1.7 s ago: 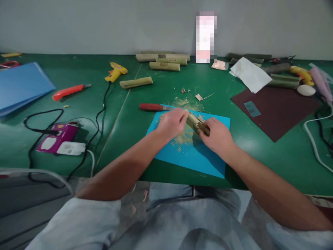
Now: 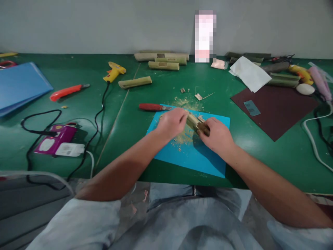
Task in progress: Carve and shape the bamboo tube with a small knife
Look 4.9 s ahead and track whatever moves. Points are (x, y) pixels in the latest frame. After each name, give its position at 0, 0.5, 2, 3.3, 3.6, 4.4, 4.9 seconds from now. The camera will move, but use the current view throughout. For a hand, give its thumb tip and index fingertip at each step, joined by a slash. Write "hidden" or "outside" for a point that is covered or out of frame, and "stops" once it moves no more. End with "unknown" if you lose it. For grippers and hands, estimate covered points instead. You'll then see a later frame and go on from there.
small folded piece of dark sandpaper: (182, 119) hidden (181, 118) (186, 130) (179, 116) (185, 125) (185, 128)

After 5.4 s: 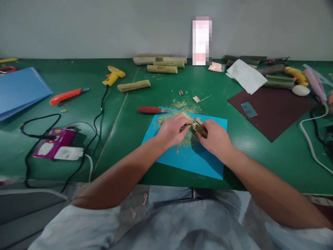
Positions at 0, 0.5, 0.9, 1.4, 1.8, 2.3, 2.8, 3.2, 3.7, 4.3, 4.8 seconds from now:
small folded piece of dark sandpaper: (184, 127) (180, 123) (182, 124) (181, 124) (179, 122) (182, 128) (178, 122) (177, 118) (177, 117) (178, 119) (179, 122)
left hand: (189, 125)/(192, 124) (186, 121)/(190, 120) (187, 123)/(190, 121) (186, 122)/(188, 121) (185, 120)/(187, 120) (186, 121)/(187, 123) (184, 119)/(186, 118) stops

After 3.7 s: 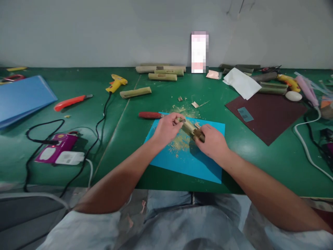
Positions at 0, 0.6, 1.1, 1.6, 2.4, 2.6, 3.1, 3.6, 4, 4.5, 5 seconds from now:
small folded piece of dark sandpaper: (176, 122) (177, 124) (179, 126) (181, 128) (179, 128) (185, 135) (184, 133) (183, 133) (180, 125) stops
left hand: (182, 124)/(184, 121) (183, 124)/(184, 121) (182, 125)/(185, 121) (184, 127)/(188, 125) (186, 126)/(187, 129) (187, 127)/(188, 130) (186, 125)/(186, 128) (186, 126)/(186, 129) (186, 125)/(187, 128) (187, 126)/(187, 129) (184, 124)/(186, 124)

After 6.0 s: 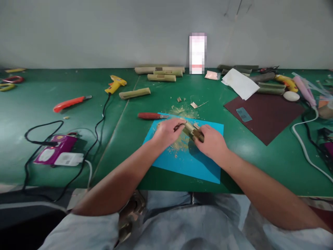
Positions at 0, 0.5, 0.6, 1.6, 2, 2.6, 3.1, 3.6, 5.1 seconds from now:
small folded piece of dark sandpaper: (178, 127) (191, 129) (193, 129) stops
left hand: (183, 125)/(185, 122) (189, 128)/(194, 120) (190, 130)/(196, 121) (191, 129)/(194, 125) (193, 132)/(196, 128) (195, 130)/(193, 134) (195, 130)/(192, 134) (195, 132)/(192, 137) (190, 129)/(190, 132)
right hand: (196, 137)/(199, 136) (196, 133)/(197, 129) (196, 133)/(196, 131) (196, 134)/(200, 138) (198, 130)/(203, 137) (199, 128)/(201, 136) (199, 129)/(201, 137) (198, 130)/(202, 136) (195, 134)/(197, 136)

